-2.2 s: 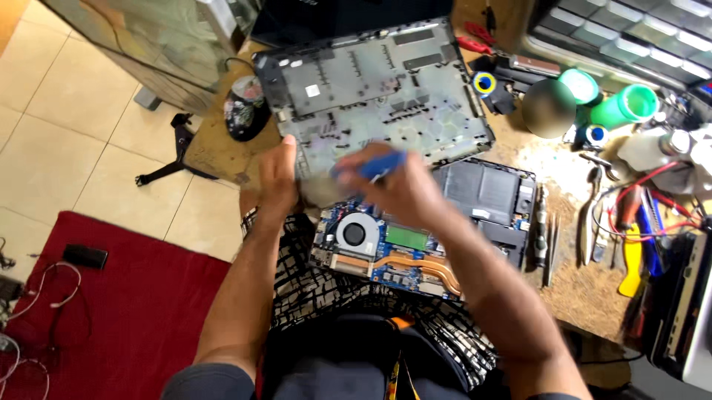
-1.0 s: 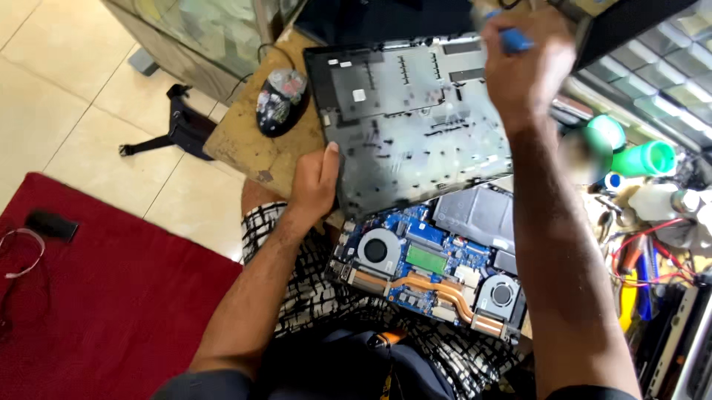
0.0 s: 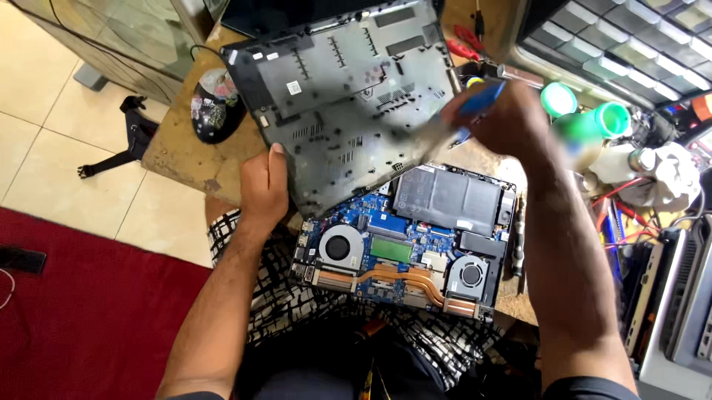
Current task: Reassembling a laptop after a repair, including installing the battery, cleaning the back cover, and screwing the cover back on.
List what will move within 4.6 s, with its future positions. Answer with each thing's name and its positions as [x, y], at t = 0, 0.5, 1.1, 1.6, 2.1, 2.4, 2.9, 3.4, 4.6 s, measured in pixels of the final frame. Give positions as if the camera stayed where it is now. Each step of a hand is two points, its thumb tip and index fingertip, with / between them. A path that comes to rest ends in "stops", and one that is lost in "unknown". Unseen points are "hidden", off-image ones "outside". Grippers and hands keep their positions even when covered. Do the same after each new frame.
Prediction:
blue-handled paintbrush: [458, 117] [470, 93] [399, 87] [328, 108] [293, 52] [370, 26] [437, 10] [422, 22] [486, 51]
left hand: [281, 145]/[277, 180] [269, 144]/[269, 178] [265, 141]/[281, 179] [276, 143]/[281, 180] [277, 146]/[281, 181] [275, 147]/[278, 182] [281, 149]/[280, 182] [281, 148]/[281, 180] [272, 144]/[274, 179]
right hand: [468, 106]/[460, 102] [458, 95]/[458, 94] [373, 109]/[375, 104] [328, 105]/[332, 109] [295, 46]/[296, 38] [365, 34]/[367, 23] [416, 20]/[418, 12] [434, 6]/outside [480, 47]/[476, 37]

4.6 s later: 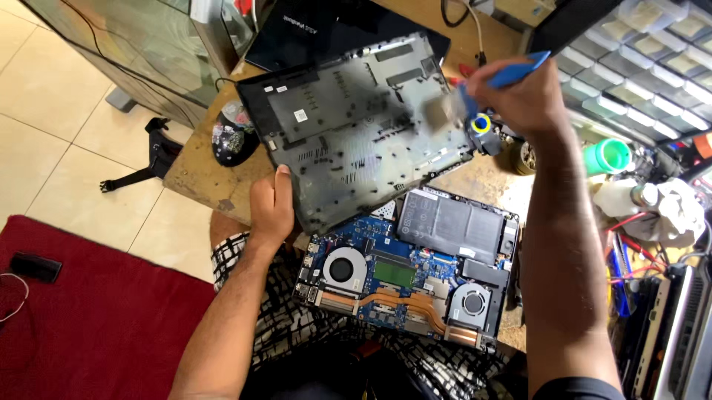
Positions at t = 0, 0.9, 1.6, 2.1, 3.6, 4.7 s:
black laptop back cover: [356, 128] [359, 124] [554, 179] [557, 225] [471, 229] [451, 227]
blue-handled paintbrush: [484, 89] [619, 251] [602, 284] stops
left hand: [283, 168]/[284, 201] [264, 167]/[257, 199] [395, 194]/[388, 238] [323, 213]/[336, 245] [358, 204]/[365, 214] [342, 201]/[351, 214]
right hand: [479, 84]/[475, 76] [622, 258]/[630, 229] [543, 232]/[576, 212] [557, 298]/[601, 270] [591, 80]/[642, 31] [561, 283]/[569, 247]

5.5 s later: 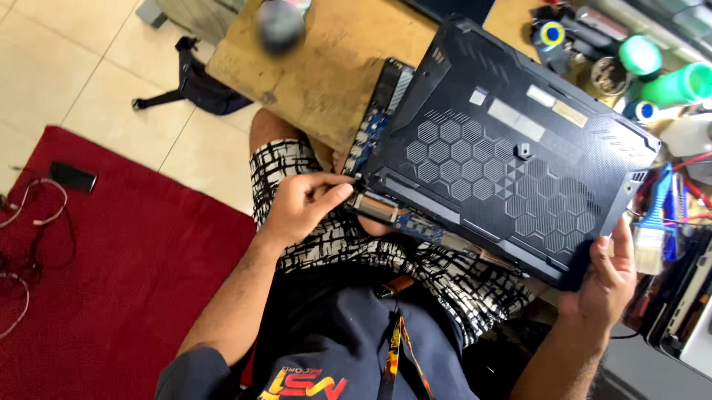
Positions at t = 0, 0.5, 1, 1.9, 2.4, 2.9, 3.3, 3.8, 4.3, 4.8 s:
black laptop back cover: [510, 158] [605, 142] [509, 169] [487, 174] [475, 171] [461, 165] [454, 163] [446, 169] [440, 166] [452, 164]
laptop body: [417, 220] [417, 220] [417, 220] [417, 220] [417, 220] [468, 175] [462, 175] [427, 174] [404, 164] [415, 162]
left hand: [346, 188]/[350, 184] [353, 173]/[356, 159] [351, 168]/[351, 159] [344, 174]/[342, 187] [322, 173]/[319, 182] [338, 185]/[338, 189] [340, 185]/[338, 186] [344, 201]/[339, 212] [321, 197]/[319, 207] [326, 180]/[331, 193]
right hand: [597, 237]/[619, 213] [654, 256]/[674, 240] [595, 243]/[614, 215] [574, 243]/[592, 219] [554, 241]/[575, 214] [549, 236]/[573, 215] [534, 224]/[556, 204] [563, 253]/[572, 239] [528, 273]/[530, 262] [530, 273]/[529, 263]

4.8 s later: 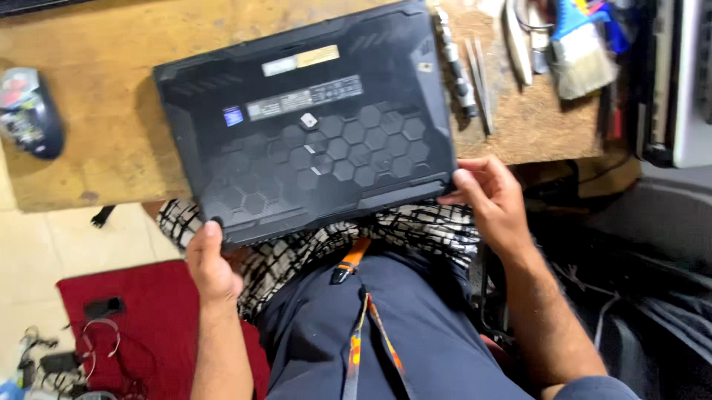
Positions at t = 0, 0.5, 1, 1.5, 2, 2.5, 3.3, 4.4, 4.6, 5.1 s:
black laptop back cover: [309, 122] [317, 136] [315, 157] [306, 154] [305, 160] [333, 215] [286, 250] [352, 273] [283, 304] [280, 306]
laptop body: [309, 124] [318, 139] [315, 158] [303, 154] [304, 157] [327, 202] [271, 236] [334, 275] [279, 291] [239, 321]
left hand: [209, 223]/[225, 229] [205, 227]/[221, 240] [184, 226]/[202, 219] [170, 231]/[193, 204] [203, 247]/[208, 235] [264, 282]/[249, 282] [193, 257]/[192, 245] [213, 306]/[220, 266] [236, 327]/[256, 276] [249, 316]/[197, 315]
right hand: [459, 177]/[457, 163] [447, 174]/[444, 153] [444, 178]/[429, 181] [437, 157]/[427, 149] [438, 146]/[431, 130] [453, 173]/[449, 132] [342, 206]/[337, 179] [430, 348]/[523, 180] [194, 391]/[256, 305] [280, 283]/[361, 248]

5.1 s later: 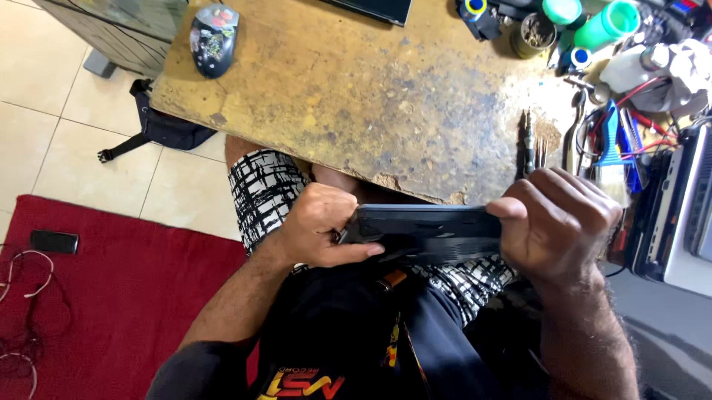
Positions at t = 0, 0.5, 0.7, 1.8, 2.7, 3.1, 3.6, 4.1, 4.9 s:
black laptop back cover: [434, 239] [433, 228] [434, 227] [397, 253] [422, 254] [420, 254] [425, 166] [397, 122] [397, 112]
laptop body: [434, 226] [439, 214] [440, 214] [396, 239] [424, 241] [421, 243] [425, 166] [397, 122] [397, 112]
left hand: [382, 248]/[334, 233] [350, 230]/[338, 223] [349, 232]/[348, 219] [334, 250]/[326, 211] [329, 240]/[319, 217] [313, 256]/[297, 219] [378, 246]/[354, 215] [371, 196]/[359, 229] [380, 176]/[375, 204]
right hand: [493, 204]/[515, 217] [543, 238]/[504, 232] [533, 242]/[493, 232] [406, 240]/[421, 232] [565, 249]/[526, 241] [543, 273]/[532, 252] [322, 103]/[409, 58] [259, 106]/[292, 88] [353, 40]/[351, 28]

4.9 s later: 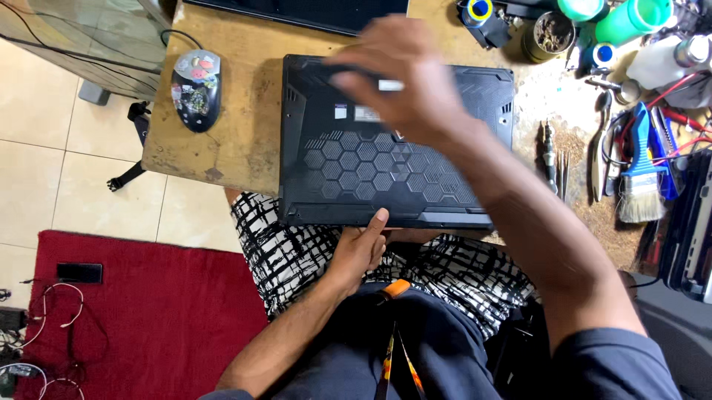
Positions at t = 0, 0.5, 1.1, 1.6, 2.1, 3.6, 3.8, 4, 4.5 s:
black and silver precision screwdriver: [548, 156] [548, 156] [547, 167] [544, 175] [528, 182] [550, 200] [550, 201] [549, 205] [464, 160]
bunch of small black screws: hidden hidden hidden [442, 143] [476, 149] stops
left hand: [383, 211]/[381, 241] [421, 223]/[430, 254] [444, 141]/[479, 135] [427, 144]/[456, 100] [428, 135]/[423, 93] [446, 150]/[439, 149] [448, 145]/[436, 148] stops
right hand: [338, 87]/[334, 72] [544, 185]/[562, 167] [565, 185]/[565, 164] [522, 194]/[538, 185] [505, 182]/[518, 170] [521, 202]/[539, 183] [521, 203]/[541, 183] [525, 199]/[544, 182] [464, 161]/[479, 155]

